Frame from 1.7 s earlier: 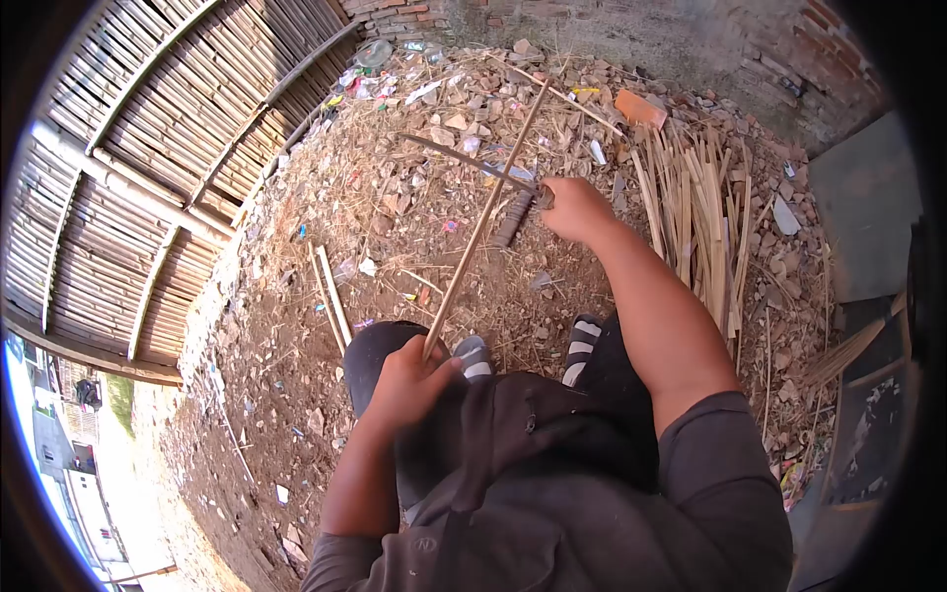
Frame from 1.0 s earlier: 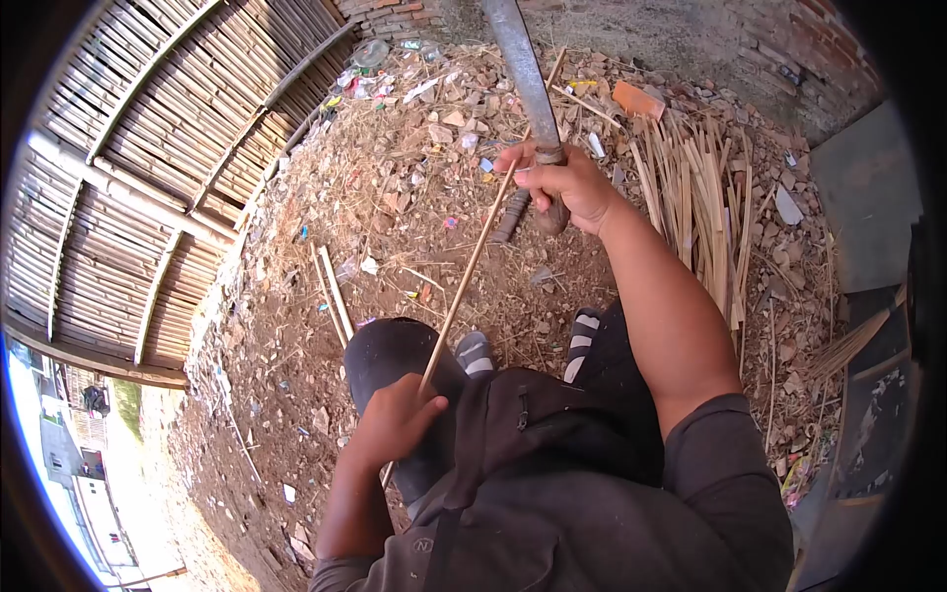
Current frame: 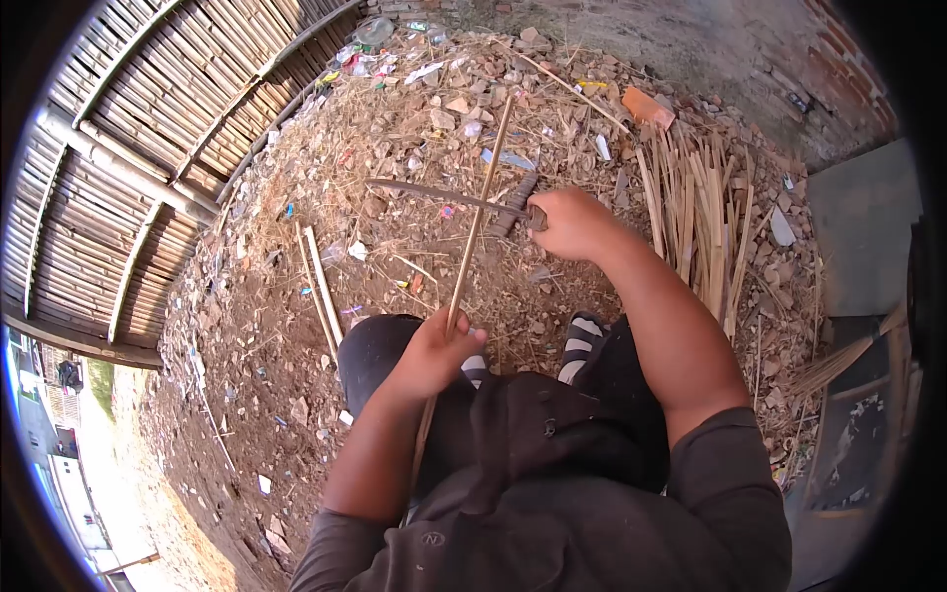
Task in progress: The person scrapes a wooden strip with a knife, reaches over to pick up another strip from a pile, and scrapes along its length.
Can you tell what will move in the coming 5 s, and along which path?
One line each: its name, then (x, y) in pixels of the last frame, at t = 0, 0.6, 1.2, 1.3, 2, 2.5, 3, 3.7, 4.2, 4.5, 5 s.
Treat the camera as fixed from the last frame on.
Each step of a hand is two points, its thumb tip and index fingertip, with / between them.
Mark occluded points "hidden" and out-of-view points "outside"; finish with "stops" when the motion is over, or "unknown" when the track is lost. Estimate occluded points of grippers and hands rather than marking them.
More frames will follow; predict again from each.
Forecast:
long machete knife: (462, 198) (453, 216) (443, 262) (471, 198) (476, 211) (501, 175) (564, 112) (491, 115) (449, 198) (460, 167) (438, 235)
thin bamboo strip: (453, 311) (458, 317) (463, 319) (464, 323) (466, 318) (465, 318) (472, 302) (460, 336) (454, 319) stops
left hand: (484, 333)/(468, 330) (485, 342)/(468, 340) (486, 344)/(470, 337) (489, 347)/(473, 340) (486, 359)/(474, 340) (486, 363)/(476, 338) (495, 358)/(483, 340) (492, 290)/(495, 304) (458, 279)/(469, 305) (461, 280)/(467, 305) (465, 309)/(459, 307)
right hand: (534, 235)/(538, 223) (530, 254)/(520, 236) (527, 269)/(520, 249) (530, 242)/(525, 225) (536, 244)/(531, 226) (547, 221)/(543, 203) (540, 179)/(544, 177) (529, 213)/(527, 196) (519, 241)/(517, 222) (517, 217)/(522, 204) (519, 238)/(522, 225)

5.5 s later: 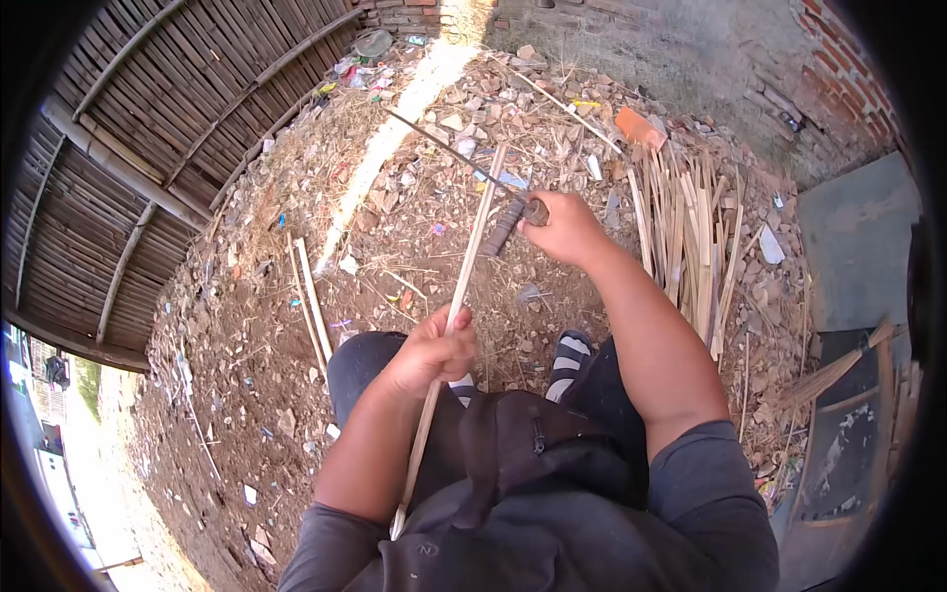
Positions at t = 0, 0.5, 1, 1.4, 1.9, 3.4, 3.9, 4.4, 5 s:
long machete knife: (471, 164) (443, 250) (463, 203) (449, 225) (456, 231) (471, 217) (529, 153) (572, 119) (470, 236)
thin bamboo strip: (447, 334) (452, 342) (448, 339) (441, 335) (449, 338) (460, 348) (461, 344) (499, 331) (466, 315)
left hand: (471, 354)/(456, 324) (479, 358)/(465, 328) (475, 350)/(466, 323) (470, 347)/(455, 323) (478, 355)/(462, 328) (491, 361)/(475, 333) (498, 354)/(480, 328) (502, 377)/(507, 354) (483, 335)/(475, 344)
right hand: (522, 231)/(529, 220) (531, 266)/(525, 241) (528, 253)/(532, 236) (527, 250)/(530, 224) (534, 253)/(539, 234) (544, 253)/(546, 232) (552, 230)/(557, 227) (559, 199)/(557, 194) (549, 262)/(550, 244)

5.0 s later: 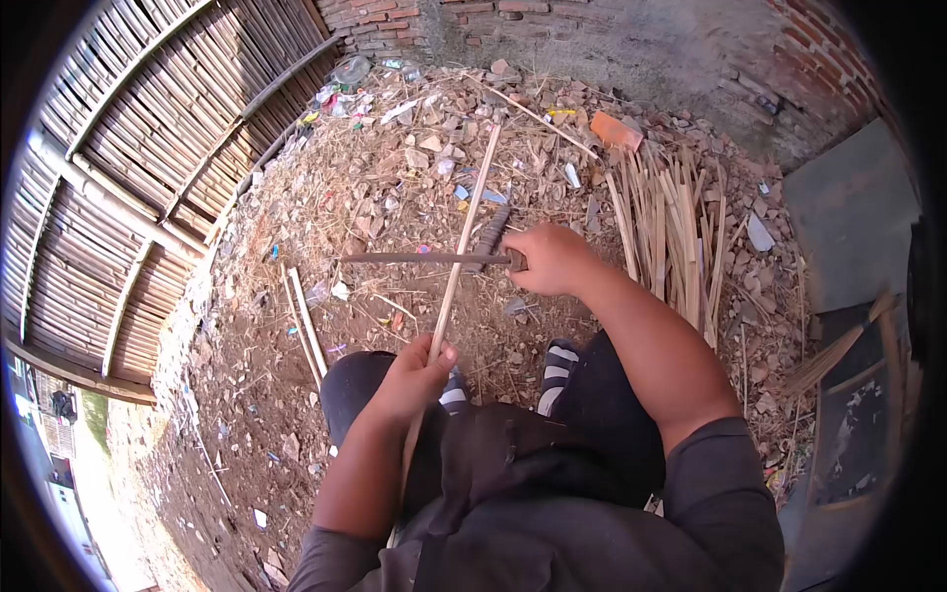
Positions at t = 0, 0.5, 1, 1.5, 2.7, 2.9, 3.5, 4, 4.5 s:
long machete knife: (438, 258) (420, 303) (456, 209) (462, 196) (456, 223) (444, 237) (441, 278) (485, 208) (517, 157)
thin bamboo strip: (438, 333) (435, 342) (439, 346) (440, 342) (445, 345) (442, 340) (450, 347) (450, 351) (471, 342)
left hand: (455, 350)/(450, 359) (467, 382)/(444, 370) (453, 397)/(449, 375) (459, 394)/(445, 371) (458, 399)/(452, 378) (460, 388)/(451, 369) (464, 396)/(454, 378) (471, 392)/(455, 380) (480, 400)/(475, 377)
right hand: (516, 276)/(517, 258) (496, 295)/(500, 277) (507, 255)/(509, 230) (512, 255)/(514, 235) (519, 268)/(513, 247) (516, 269)/(508, 243) (517, 289)/(515, 264) (543, 252)/(547, 240) (524, 229)/(516, 222)

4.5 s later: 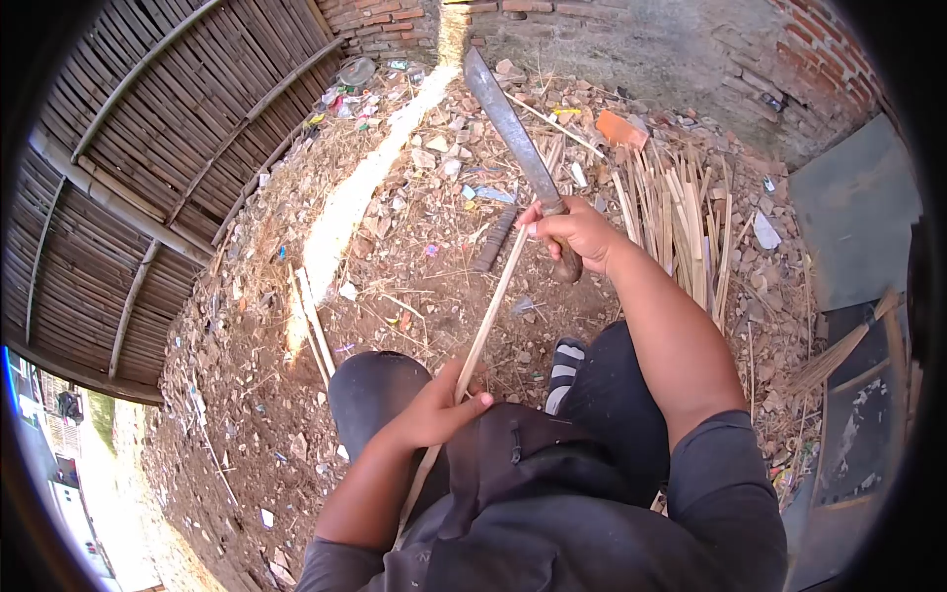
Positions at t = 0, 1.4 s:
long machete knife: (524, 155) (434, 255)
thin bamboo strip: (479, 340) (451, 332)
left hand: (488, 398)/(483, 375) (477, 369)/(460, 360)
right hand: (532, 227)/(524, 220) (507, 275)/(503, 264)

